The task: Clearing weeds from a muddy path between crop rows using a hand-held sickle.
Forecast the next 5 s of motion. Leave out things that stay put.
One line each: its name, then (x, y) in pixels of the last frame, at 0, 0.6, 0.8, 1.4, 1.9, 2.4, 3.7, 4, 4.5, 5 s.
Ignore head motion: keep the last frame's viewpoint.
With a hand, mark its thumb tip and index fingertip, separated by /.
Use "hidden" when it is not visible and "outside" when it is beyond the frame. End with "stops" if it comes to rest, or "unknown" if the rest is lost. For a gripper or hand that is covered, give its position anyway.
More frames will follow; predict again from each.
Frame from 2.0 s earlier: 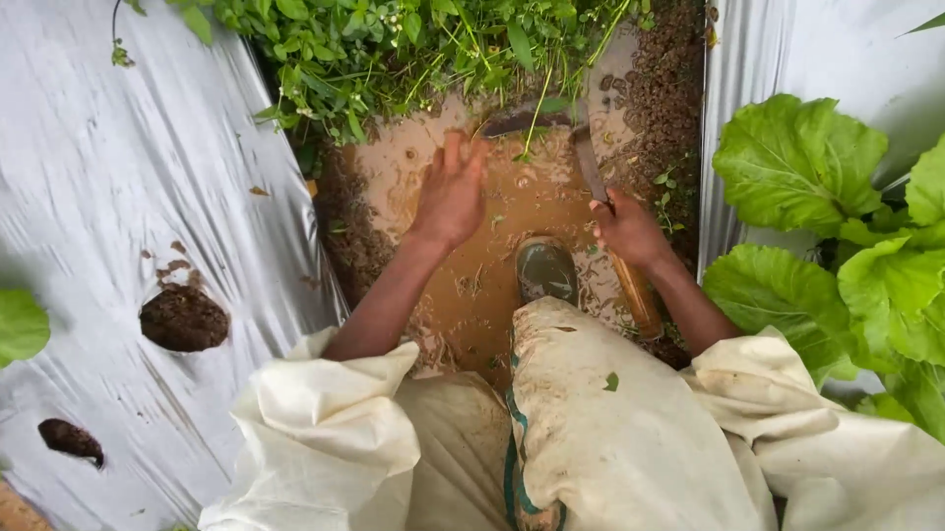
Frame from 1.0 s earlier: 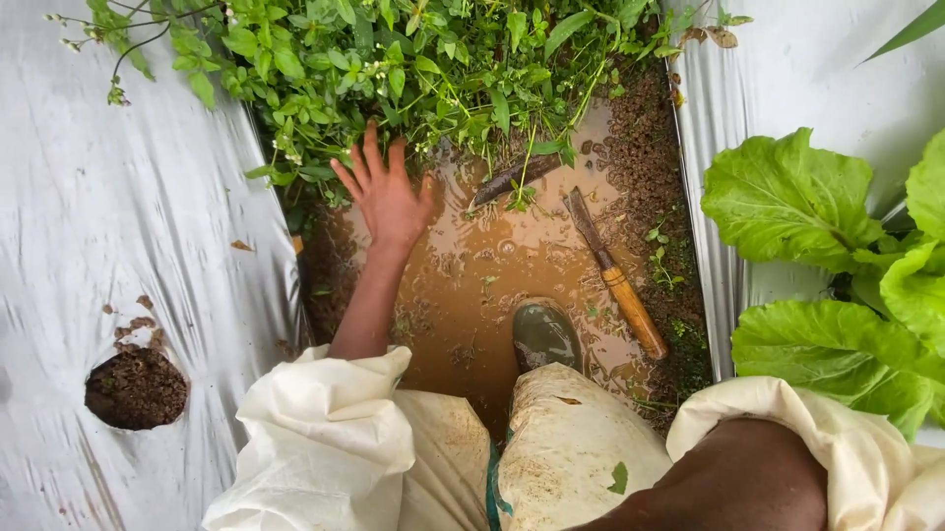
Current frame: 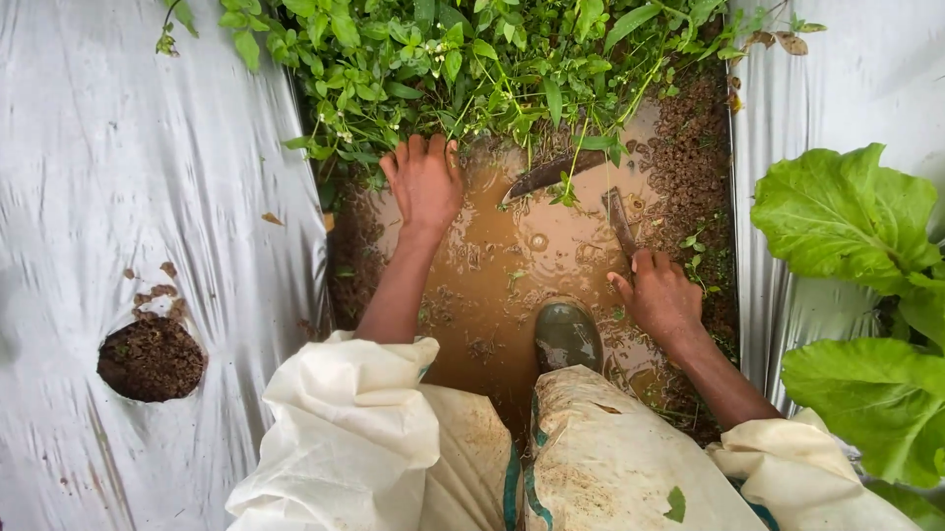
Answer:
sickle with wooden handle: (620, 226) (621, 234) (656, 198) (608, 155) (608, 153) (633, 170) (696, 175) (678, 132) (642, 100) (710, 41)
bunch of thin-stemmed green weeds: (495, 111) (495, 111) (495, 111) (502, 127) (515, 154) (512, 134) (507, 96) (501, 88) (496, 102) (495, 103)
left hand: (455, 148)/(444, 147) (473, 192)/(483, 177) (470, 191)/(482, 180) (478, 202)/(488, 195) (484, 219)/(494, 219) (458, 159)/(457, 150) (504, 149)/(458, 97) (470, 121)/(466, 124) (471, 141)/(467, 138) (469, 150)/(473, 139)
right hand: (614, 279)/(640, 268) (629, 284)/(635, 281) (661, 260)/(660, 242) (606, 210)/(607, 207) (608, 210)/(602, 201) (620, 219)/(615, 213) (674, 226)/(674, 218) (675, 183)/(667, 174) (618, 151)/(618, 142) (653, 84)/(657, 81)

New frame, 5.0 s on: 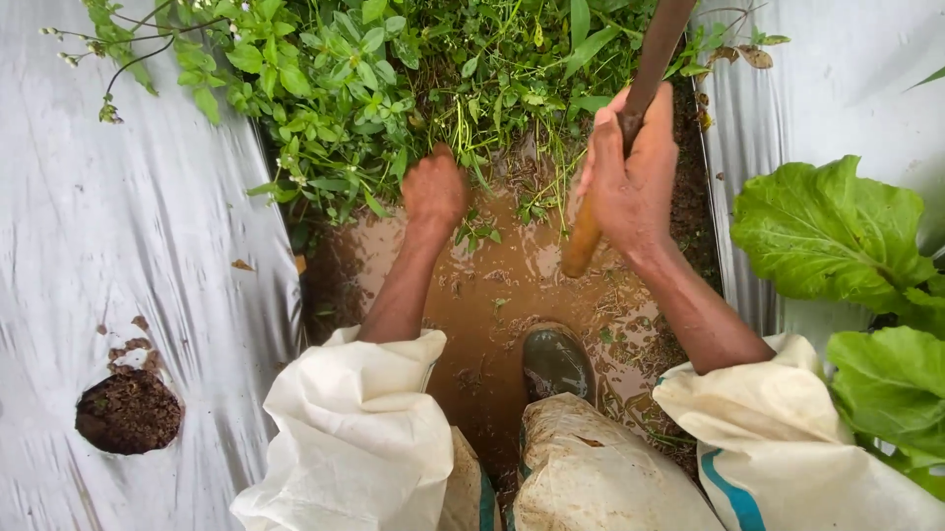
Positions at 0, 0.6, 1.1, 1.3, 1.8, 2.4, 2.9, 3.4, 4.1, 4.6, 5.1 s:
sickle with wooden handle: (650, 71) (638, 63) (606, 184) (603, 180) (609, 141) (596, 135) (571, 179) (570, 197) (619, 126) (556, 172) (533, 180)
bunch of thin-stemmed green weeds: (467, 133) (466, 146) (469, 151) (472, 154) (470, 155) (454, 156) stops
left hand: (444, 180)/(448, 169) (462, 193)/(452, 185) (458, 194)/(452, 187) (452, 198)/(448, 188) (457, 194)/(452, 185) (449, 197)/(446, 185) (451, 203)/(445, 185) (454, 203)/(448, 185) (443, 203)/(441, 193) stops
right hand: (605, 113)/(608, 111) (622, 111)/(622, 108) (601, 238)/(617, 220) (598, 232)/(617, 215) (589, 182)/(585, 173) (595, 201)/(598, 194) (583, 233)/(581, 219) (571, 259)/(581, 227) (631, 198)/(626, 192) (568, 223)/(565, 219) (537, 203)/(536, 203)

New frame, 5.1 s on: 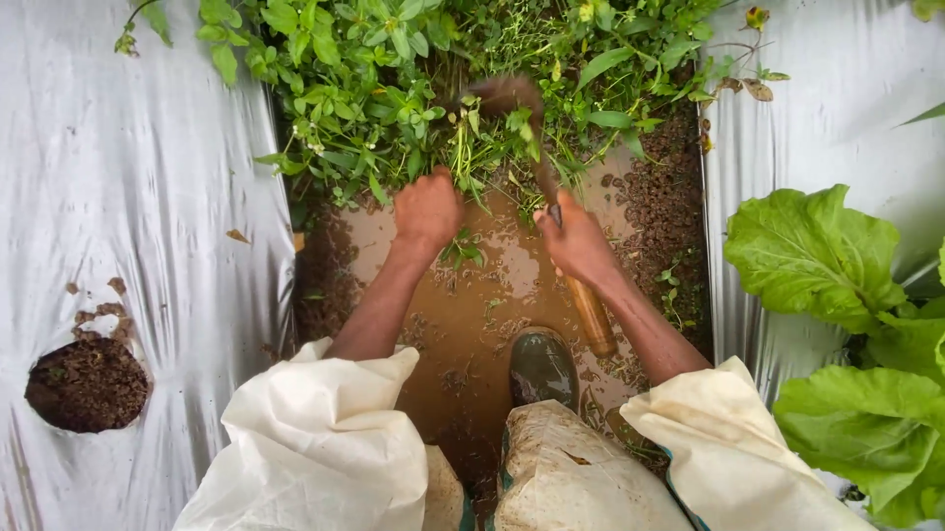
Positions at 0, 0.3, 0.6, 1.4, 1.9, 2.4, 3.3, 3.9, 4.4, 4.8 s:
sickle with wooden handle: (545, 180) (583, 111) (527, 183) (569, 197) (567, 207) (578, 262) (577, 185) stops
bunch of thin-stemmed green weeds: (468, 152) (469, 153) (465, 155) (448, 166) (446, 175) (444, 189) (437, 174) (435, 179) (430, 180) (435, 187)
left hand: (453, 198)/(445, 191) (455, 201)/(446, 196) (452, 198)/(444, 198) (434, 220)/(428, 219) (431, 225)/(426, 206) (408, 230)/(409, 211) (409, 225)/(403, 214) (413, 229)/(405, 215) stops
right hand: (547, 203)/(545, 202) (567, 166)/(564, 160) (533, 234)/(530, 225) (572, 250)/(571, 249) (568, 264)/(573, 240) (593, 314)/(591, 301) (571, 229)/(570, 224) (568, 242)/(566, 232) (565, 237)/(564, 237) (569, 232)/(564, 236)

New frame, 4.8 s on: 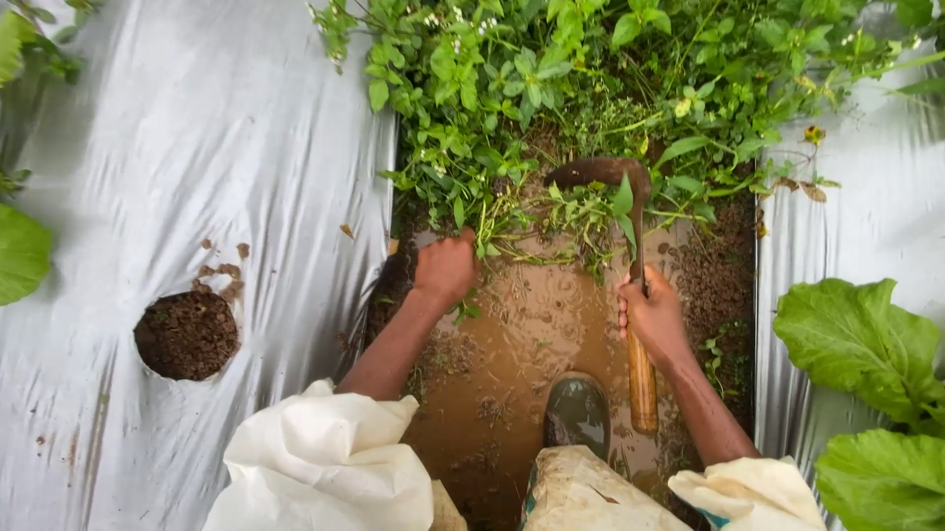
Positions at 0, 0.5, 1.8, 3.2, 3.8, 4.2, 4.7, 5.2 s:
sickle with wooden handle: (636, 248) (651, 199) (609, 277) (597, 299) (602, 290) (599, 272) (603, 317) (685, 280)
bunch of thin-stemmed green weeds: (503, 229) (497, 233) (508, 259) (489, 284) (488, 286) (485, 282) (487, 296) (488, 300)
left hand: (475, 264)/(467, 248) (466, 268)/(464, 248) (473, 302)/(479, 291) (445, 326)/(451, 318) (456, 316)/(457, 285) (450, 280)/(460, 249) (492, 315)/(501, 288) (539, 274)/(527, 238)
right hand: (627, 285)/(622, 289) (620, 242)/(614, 235) (605, 312)/(600, 317) (601, 341)/(596, 329) (607, 321)/(609, 321) (599, 308)/(603, 310) (608, 361)/(610, 356) (667, 324)/(673, 314)

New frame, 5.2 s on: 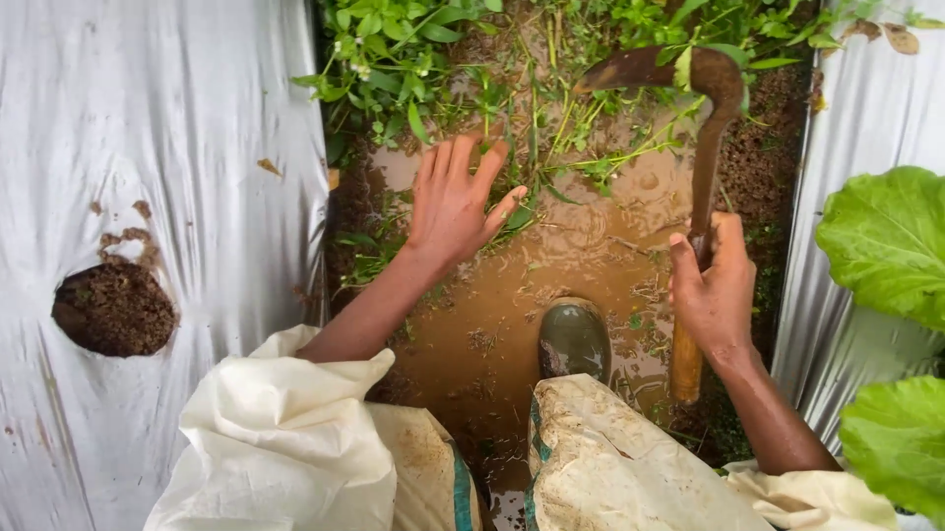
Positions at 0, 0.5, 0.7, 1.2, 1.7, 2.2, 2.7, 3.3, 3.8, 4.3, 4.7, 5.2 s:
sickle with wooden handle: (704, 184) (721, 254) (719, 230) (710, 139) (744, 121) (641, 146) (634, 193) (680, 137) (627, 174) (682, 195) (627, 217) (677, 208)
bunch of thin-stemmed green weeds: (472, 229) (472, 229) (472, 229) (472, 229) (472, 229) (472, 229) (462, 221) (460, 222) (450, 219) (464, 219) stops
left hand: (519, 192)/(500, 148) (550, 149)/(506, 125) (531, 146)/(512, 129) (515, 140)/(530, 132) (504, 149)/(520, 154) (491, 157)/(508, 160) (502, 175)/(509, 177) (496, 184)/(505, 168) (522, 213)/(527, 210) (513, 213)/(523, 184) (521, 207)/(527, 168) (525, 220)/(522, 189)
right hand: (678, 242)/(686, 229) (704, 292)/(710, 284) (706, 273)/(713, 259) (674, 201)/(679, 184) (700, 162)/(712, 138) (638, 196)/(636, 175) (626, 252)/(627, 234) (662, 191)/(676, 191) (627, 220)/(626, 208) (668, 249)/(672, 237) (628, 262)/(625, 246) (664, 255)/(664, 243)

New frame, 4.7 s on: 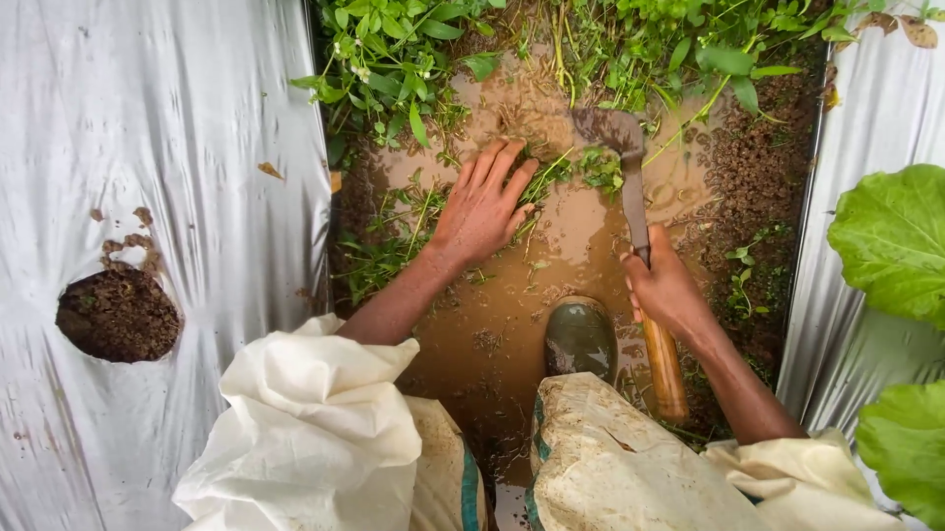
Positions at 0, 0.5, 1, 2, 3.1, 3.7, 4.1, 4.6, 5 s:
sickle with wooden handle: (635, 214) (686, 205) (598, 246) (694, 204) (692, 213) (676, 199) (576, 136) (560, 174) (623, 111)
bunch of thin-stemmed green weeds: (472, 214) (472, 212) (467, 218) (491, 225) stops
left hand: (527, 204)/(533, 165) (531, 218)/(527, 186) (525, 224)/(525, 180) (471, 140)/(509, 105) (455, 103)/(492, 91) (420, 104)/(444, 76) (428, 113)/(435, 95) (463, 202)/(471, 201) (468, 204)/(471, 205)
right hand: (636, 259)/(633, 243) (673, 253)/(673, 240) (606, 288)/(605, 286) (674, 252)/(680, 251) (675, 266)/(681, 263) (666, 254)/(675, 252) (569, 189)/(576, 181) (579, 225)/(576, 216) (607, 165)/(603, 150)

